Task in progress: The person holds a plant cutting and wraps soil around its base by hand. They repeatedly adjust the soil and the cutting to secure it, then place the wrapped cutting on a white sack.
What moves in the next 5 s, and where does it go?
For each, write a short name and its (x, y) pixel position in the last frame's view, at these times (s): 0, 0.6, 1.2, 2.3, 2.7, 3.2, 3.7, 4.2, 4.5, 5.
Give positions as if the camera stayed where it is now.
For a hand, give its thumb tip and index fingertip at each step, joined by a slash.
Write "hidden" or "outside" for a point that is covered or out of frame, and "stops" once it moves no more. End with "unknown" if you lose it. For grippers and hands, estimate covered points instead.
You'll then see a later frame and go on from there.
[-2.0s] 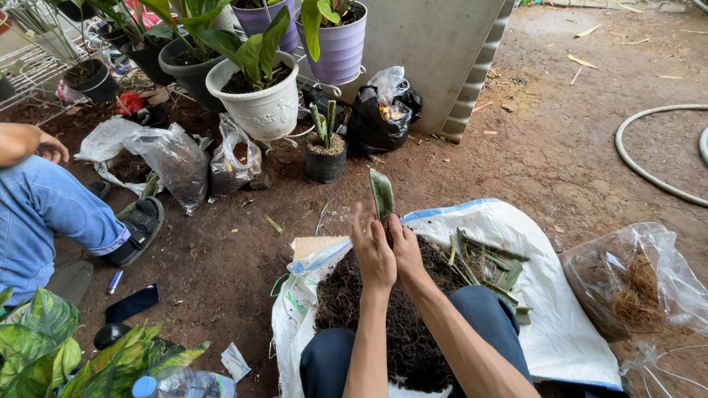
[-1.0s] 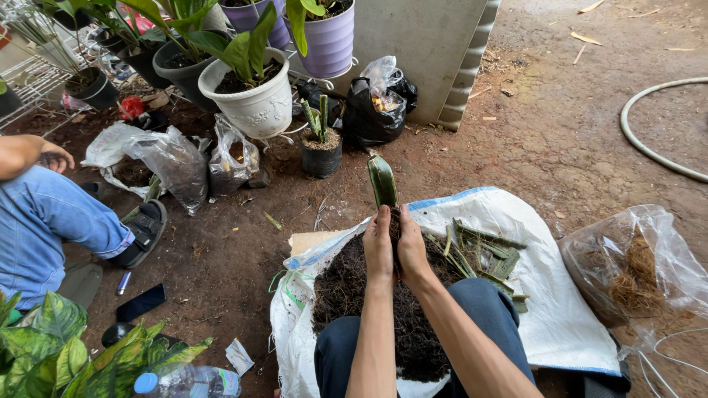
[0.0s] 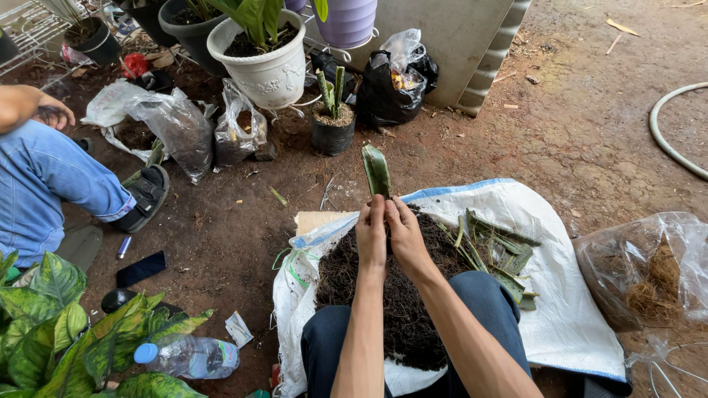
green leaf cutting with soil ball: (379, 188) (385, 193) (394, 187) (427, 203) (427, 206) (404, 211) (416, 207) (420, 207) (395, 196) (410, 211)
left hand: (374, 203)/(389, 207) (388, 206)/(394, 216) (355, 207)/(367, 203) (365, 215)/(365, 204) (377, 208)/(389, 204) (352, 212)/(375, 203) (367, 215)/(386, 205) (364, 214)/(384, 201) (351, 214)/(369, 201) (364, 219)/(387, 211)
right hand: (390, 203)/(375, 209) (396, 204)/(382, 220) (394, 205)/(381, 208) (396, 199)/(397, 217) (402, 196)/(398, 214) (379, 212)/(367, 201) (396, 201)/(397, 222) (398, 200)/(398, 221) (386, 206)/(376, 198) (386, 211)/(385, 230)

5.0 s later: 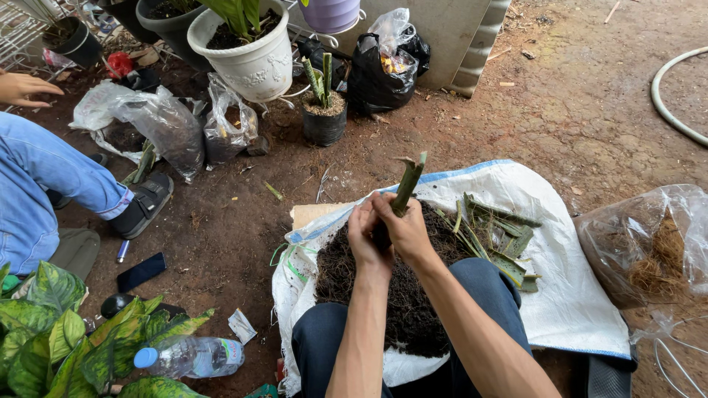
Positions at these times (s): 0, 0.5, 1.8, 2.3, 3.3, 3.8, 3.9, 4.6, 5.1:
green leaf cutting with soil ball: (400, 200) (413, 197) (385, 192) (393, 197) (375, 195) (386, 195) (386, 195) (382, 203) (391, 200)
left hand: (355, 211)/(379, 200) (364, 207)/(387, 194) (347, 211)/(366, 195) (347, 213)/(372, 194) (337, 216)/(357, 195) (345, 217)/(368, 196) (347, 215)/(370, 194) (335, 218)/(358, 196) (355, 214)/(378, 212)
right hand: (375, 202)/(376, 221) (387, 195)/(387, 215) (373, 203)/(367, 203) (363, 209)/(370, 225) (351, 220)/(347, 204) (360, 210)/(359, 227) (361, 209)/(362, 229) (356, 214)/(356, 209) (364, 205)/(366, 223)

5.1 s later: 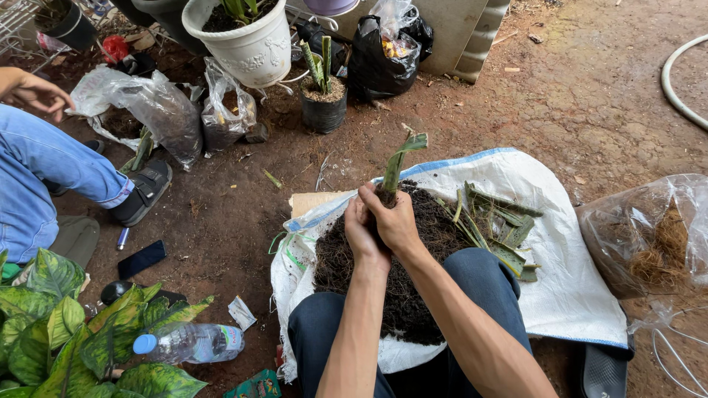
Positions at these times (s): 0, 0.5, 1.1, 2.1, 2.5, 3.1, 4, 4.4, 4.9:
green leaf cutting with soil ball: (388, 188) (382, 185) (379, 185) (394, 198) (401, 190) (400, 181) (387, 179) (372, 181) (390, 180)
left hand: (352, 202)/(376, 201) (350, 200)/(374, 186) (348, 204)/(371, 189) (347, 209)/(370, 192) (349, 210)/(375, 191) (350, 204)/(367, 186) (350, 197)/(366, 184) (371, 192)/(384, 192) (389, 195)/(387, 195)
right hand: (361, 193)/(363, 211) (360, 190)/(361, 197) (371, 191)/(360, 195) (361, 197)/(359, 196) (378, 187)/(381, 209) (386, 187)/(378, 190) (409, 173)/(375, 191) (386, 185)/(371, 202) (405, 173)/(378, 200)

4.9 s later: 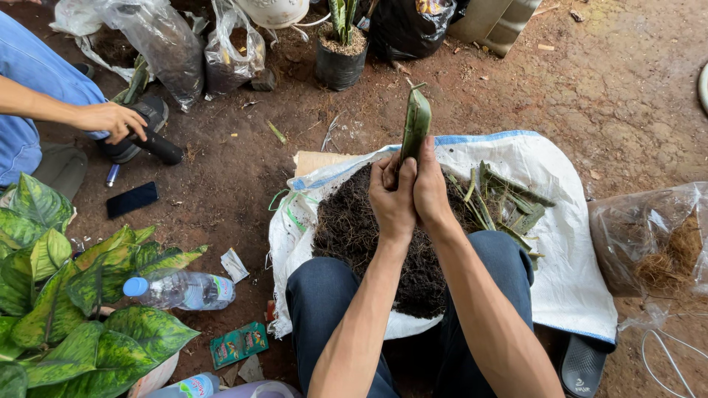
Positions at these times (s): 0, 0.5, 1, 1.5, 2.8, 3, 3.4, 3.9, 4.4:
green leaf cutting with soil ball: (412, 146) (447, 140) (441, 138) (408, 163) (444, 149) (448, 148) (390, 152) (334, 173) (313, 170)
left hand: (409, 162)/(404, 162) (405, 169)/(417, 147) (378, 157)/(398, 160) (352, 150)/(399, 149) (370, 158)/(383, 160) (383, 167)/(402, 161) (373, 175)/(381, 164) (351, 183)/(344, 185) (329, 182)/(332, 194)
right hand: (431, 140)/(396, 166) (460, 136)/(428, 167) (449, 131)/(422, 159) (396, 168)/(387, 174) (417, 147)/(415, 158) (419, 148)/(420, 160) (401, 150)/(378, 160) (377, 183)/(380, 163) (390, 199)/(396, 188)

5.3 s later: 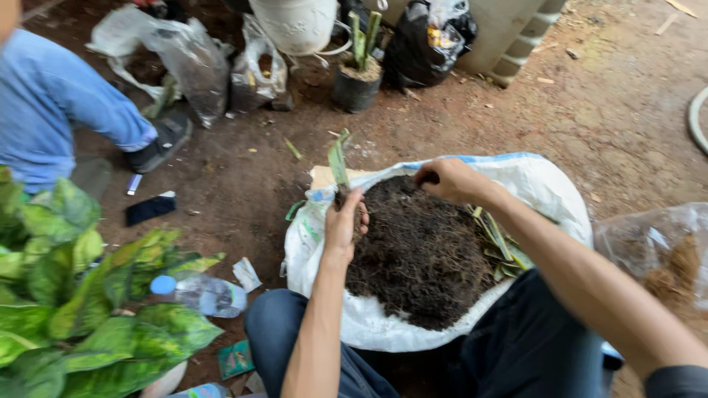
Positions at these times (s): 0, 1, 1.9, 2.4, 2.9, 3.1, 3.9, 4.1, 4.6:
green leaf cutting with soil ball: (342, 186) (382, 186) (356, 194) (351, 193) (341, 195) (332, 196) (343, 189) (353, 189) (347, 183)
handful of dark fibrous soil: (428, 178) (396, 191) (378, 206) hidden hidden hidden hidden hidden hidden
left hand: (359, 190)/(362, 200) (371, 186)/(395, 195) (353, 190)/(368, 187) (347, 191)/(362, 188) (339, 193)/(354, 195) (330, 194)/(347, 198) (344, 192)/(359, 197) (349, 190)/(363, 196) (347, 185)/(363, 187)
right hand: (426, 190)/(421, 185) (393, 192)/(397, 187) (382, 211)/(378, 202) (383, 216)/(373, 202) (368, 223)/(368, 219) (367, 235)/(359, 220) (367, 224)/(369, 201) (368, 229)/(374, 169) (365, 219)/(366, 182)

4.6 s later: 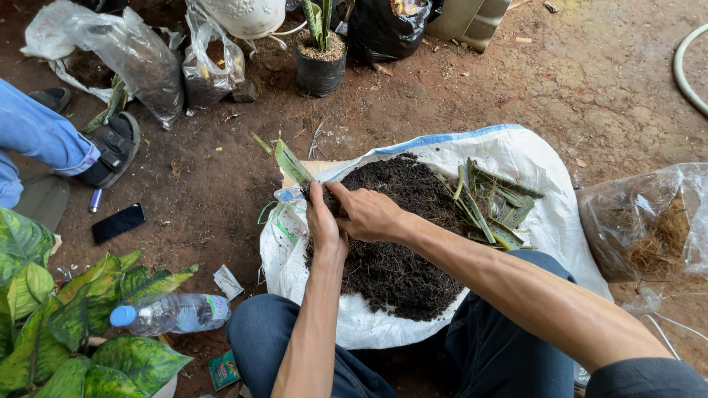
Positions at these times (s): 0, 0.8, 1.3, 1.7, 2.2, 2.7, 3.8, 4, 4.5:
green leaf cutting with soil ball: (310, 182) (278, 189) (266, 195) (283, 191) (300, 192) (326, 192) (328, 162) (344, 145) (381, 122)
handful of dark fibrous soil: hidden hidden hidden hidden (369, 189) (353, 203) hidden hidden hidden
left hand: (310, 184)/(330, 184) (281, 190)/(301, 202) (271, 196)/(287, 205) (289, 190)/(303, 194) (302, 191)/(320, 189) (320, 189)/(341, 185) (329, 173)/(349, 159) (328, 168)/(343, 151) (364, 163)/(344, 140)
right hand: (332, 220)/(330, 180) (330, 251)/(318, 186) (388, 228)/(388, 198) (379, 228)/(373, 225) (364, 206)/(364, 198) (360, 208)/(347, 201) (339, 157)/(342, 153) (341, 157)/(342, 156) (359, 136)/(363, 153)

